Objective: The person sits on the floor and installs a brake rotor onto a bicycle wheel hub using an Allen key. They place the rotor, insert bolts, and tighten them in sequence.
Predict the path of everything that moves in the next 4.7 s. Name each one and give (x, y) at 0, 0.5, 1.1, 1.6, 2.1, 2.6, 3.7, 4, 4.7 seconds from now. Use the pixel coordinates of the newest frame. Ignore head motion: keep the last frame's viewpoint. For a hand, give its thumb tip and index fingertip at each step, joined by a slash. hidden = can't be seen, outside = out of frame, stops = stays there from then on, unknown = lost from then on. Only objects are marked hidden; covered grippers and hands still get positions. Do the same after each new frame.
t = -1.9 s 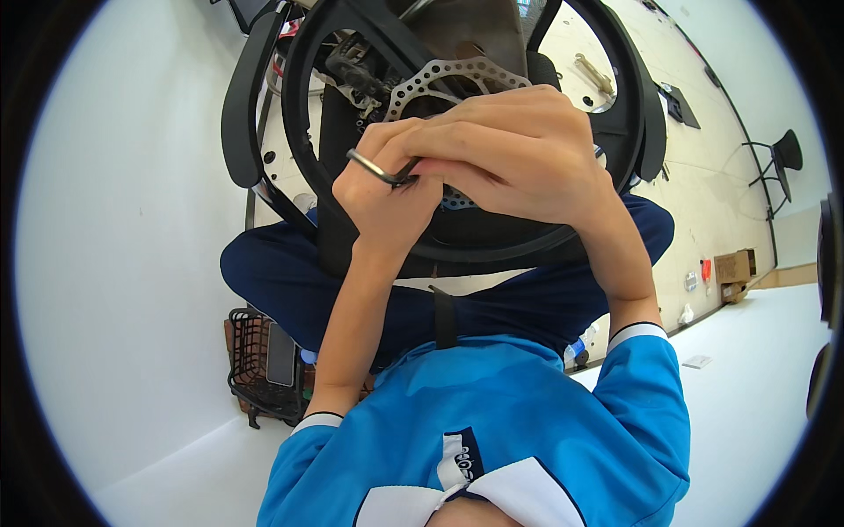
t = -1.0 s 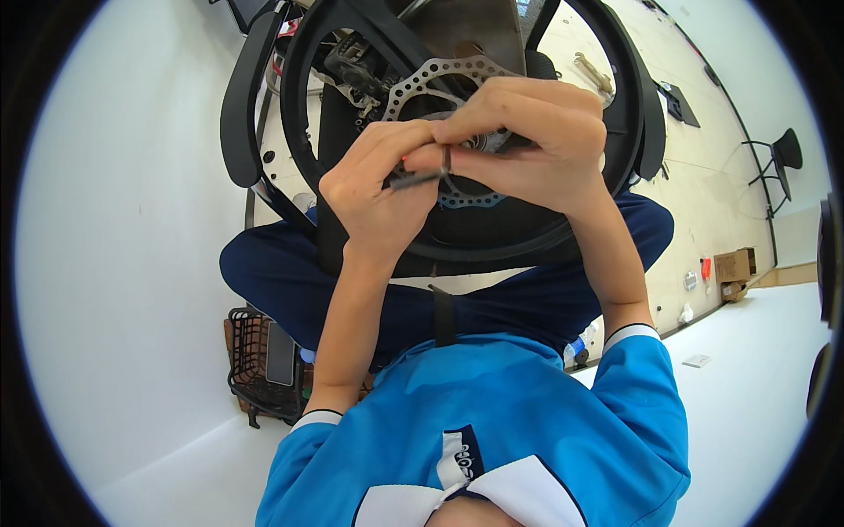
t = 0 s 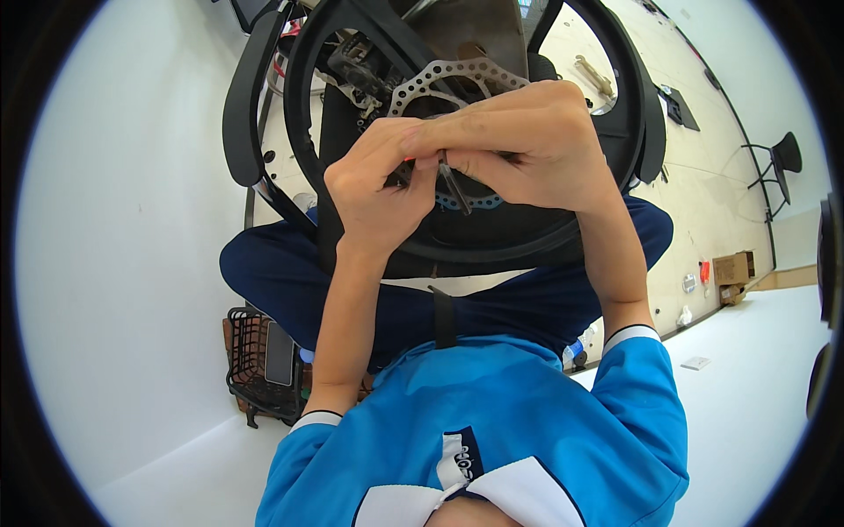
black Allen key: (450, 178) (435, 169) (424, 165) (414, 161) (349, 133) hidden (422, 212) (400, 225) (464, 283)
left hand: (424, 148)/(434, 130) (433, 163)/(438, 133) (422, 149)/(443, 131) (422, 149)/(437, 126) (421, 137)/(423, 130) (421, 152)/(443, 129) (429, 162)/(430, 143) (363, 159)/(368, 145) (418, 191)/(416, 177)
right hand: (447, 154)/(413, 143) (418, 163)/(404, 157) (436, 149)/(418, 133) (444, 163)/(431, 137) (468, 173)/(408, 170) (456, 174)/(444, 166) (440, 271)/(419, 223) (401, 278)/(389, 226) (430, 253)/(401, 230)

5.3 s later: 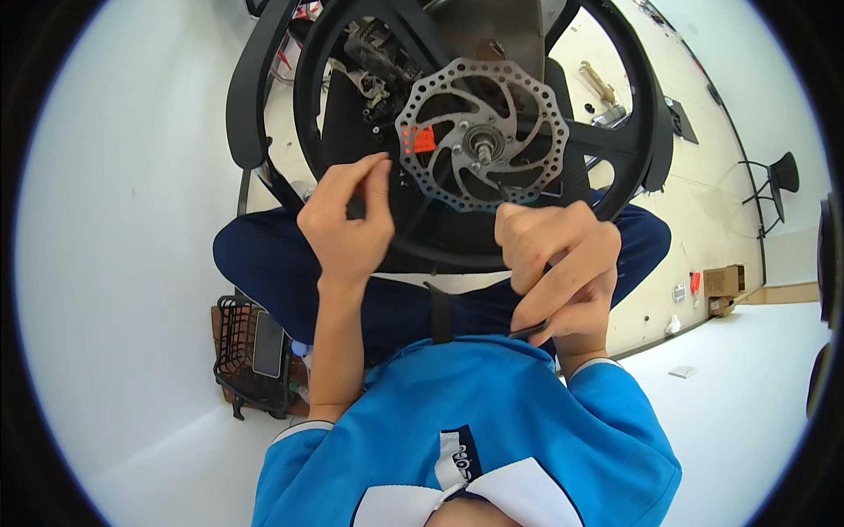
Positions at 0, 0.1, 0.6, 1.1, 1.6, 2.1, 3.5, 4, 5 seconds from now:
black Allen key: (527, 329) (527, 314) (495, 262) (412, 303) hidden hidden (371, 262) (426, 273) hidden
black bicycle wheel with brake rotor: (481, 138) (481, 138) (481, 138) (481, 138) (481, 138) (481, 138) (481, 138) (489, 208) (481, 238)
small rotor bolt: (389, 157) (436, 180) (481, 181) (482, 168) (476, 167) (467, 168) hidden hidden hidden
left hand: (382, 168)/(383, 158) (421, 185)/(423, 173) (467, 196)/(469, 167) (477, 187)/(475, 167) (481, 184)/(472, 170) (467, 193)/(459, 176) (454, 177)/(457, 160) (389, 195)/(389, 183) (391, 199)/(390, 191)
right hand: (531, 345)/(522, 325) (531, 334)/(517, 310) (495, 325)/(476, 304) (433, 309)/(449, 289) (415, 297)/(440, 275) (410, 302)/(429, 277) (370, 270)/(401, 248) (390, 402)/(432, 365) (510, 239)/(525, 231)

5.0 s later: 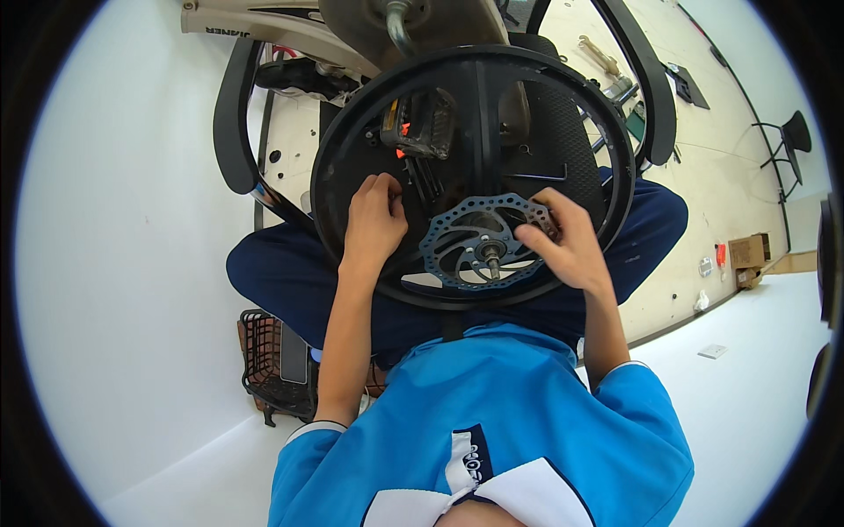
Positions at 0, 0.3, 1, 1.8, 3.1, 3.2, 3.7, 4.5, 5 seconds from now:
black Allen key: hidden hidden hidden hidden (470, 289) (478, 282) (570, 179) (578, 125) (578, 162)
black bicycle wheel with brake rotor: (488, 231) (488, 231) (484, 136) (485, 102) (446, 90) stops
small rotor bolt: hidden hidden hidden hidden hidden hidden (463, 148) (460, 122) (481, 140)
left hand: (396, 200)/(395, 191) (386, 200)/(407, 199) (395, 94)/(414, 128) (452, 66)/(444, 88) (391, 200)/(398, 180) (394, 198)/(398, 178) (455, 163)/(454, 148) (456, 128)/(455, 119) (464, 139)/(476, 139)
right hand: (515, 230)/(532, 220) (511, 218)/(518, 232) (544, 102)/(532, 109) (530, 49)/(518, 76) (476, 286)/(473, 299) (479, 292)/(475, 299) (542, 196)/(534, 209) (568, 113)/(542, 126) (564, 155)/(558, 146)

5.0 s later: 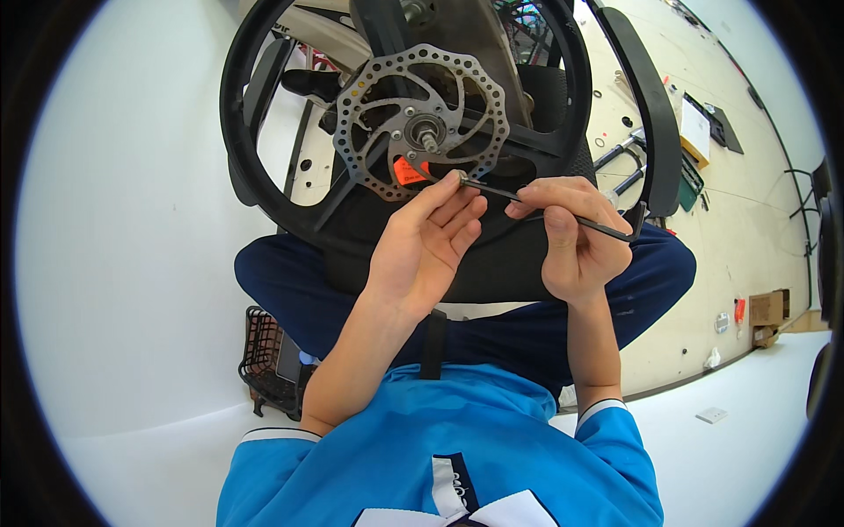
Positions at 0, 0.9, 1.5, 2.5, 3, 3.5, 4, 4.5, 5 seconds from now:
black Allen key: (547, 208) (496, 211) (492, 211) (517, 230) (496, 224) (503, 224) (502, 197) (507, 228) (503, 211)
small rotor bolt: (462, 178) (444, 157) (443, 153) (443, 151) (432, 155) stops
left hand: (443, 177)/(459, 177) (430, 159)/(447, 160) (427, 159)/(442, 158) (438, 152)/(455, 152) (439, 159)/(458, 162) (441, 166)/(470, 156) (450, 172)/(476, 156) (447, 165)/(469, 161) (450, 159)/(470, 159)
right hand: (531, 200)/(527, 191) (477, 225)/(482, 196) (475, 210)/(472, 188) (468, 200)/(466, 178) (467, 201)/(465, 185) (471, 203)/(469, 187) (472, 195)/(491, 183) (483, 197)/(475, 184) (473, 205)/(493, 187)

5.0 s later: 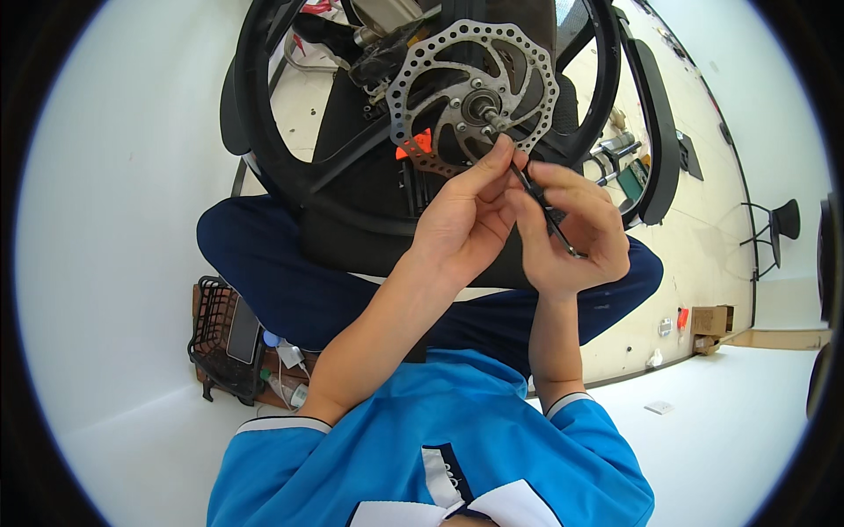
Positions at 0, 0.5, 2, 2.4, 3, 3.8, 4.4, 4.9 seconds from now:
black Allen key: (541, 202) (542, 205) (500, 144) (525, 147) (507, 165) (497, 169) (494, 191) (572, 175)
left hand: (490, 141)/(508, 145) (486, 143)/(507, 136) (481, 147)/(486, 131) (487, 143)/(488, 131) (446, 139)/(441, 112) (377, 152)/(381, 149) (393, 187)/(397, 178) (479, 104)/(485, 91)
right hand: (514, 191)/(546, 179) (526, 193)/(527, 181) (509, 154)/(506, 154) (536, 153)/(535, 145) (515, 182)/(511, 191) (507, 193)/(503, 232) (506, 193)/(519, 240) (582, 193)/(559, 230)

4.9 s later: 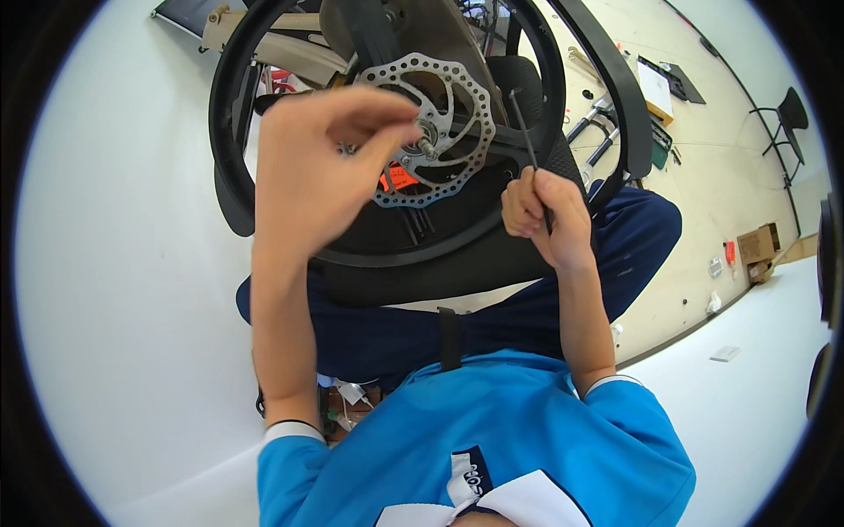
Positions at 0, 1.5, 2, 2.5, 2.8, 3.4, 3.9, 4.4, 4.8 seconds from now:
black Allen key: (531, 158) (548, 134) (520, 134) (503, 151) (490, 146) (504, 143) (501, 149) (506, 143) (507, 137)
small rotor bolt: (419, 121) (443, 118) (428, 114) hidden hidden hidden hidden hidden hidden
left hand: (407, 134)/(409, 120) (424, 127)/(439, 112) (429, 121)/(439, 109) (425, 121)/(442, 107) (426, 126)/(442, 109) (435, 133)/(452, 113) (436, 135)/(457, 118) (443, 147)/(471, 116) (456, 128)/(467, 110)
right hand: (545, 172)/(540, 214) (503, 133)/(478, 138) (472, 127)/(462, 116) (444, 137)/(450, 121) (439, 131)/(459, 125) (468, 140)/(472, 115) (473, 142)/(475, 121) (473, 145)/(476, 124) (473, 138)/(477, 110)

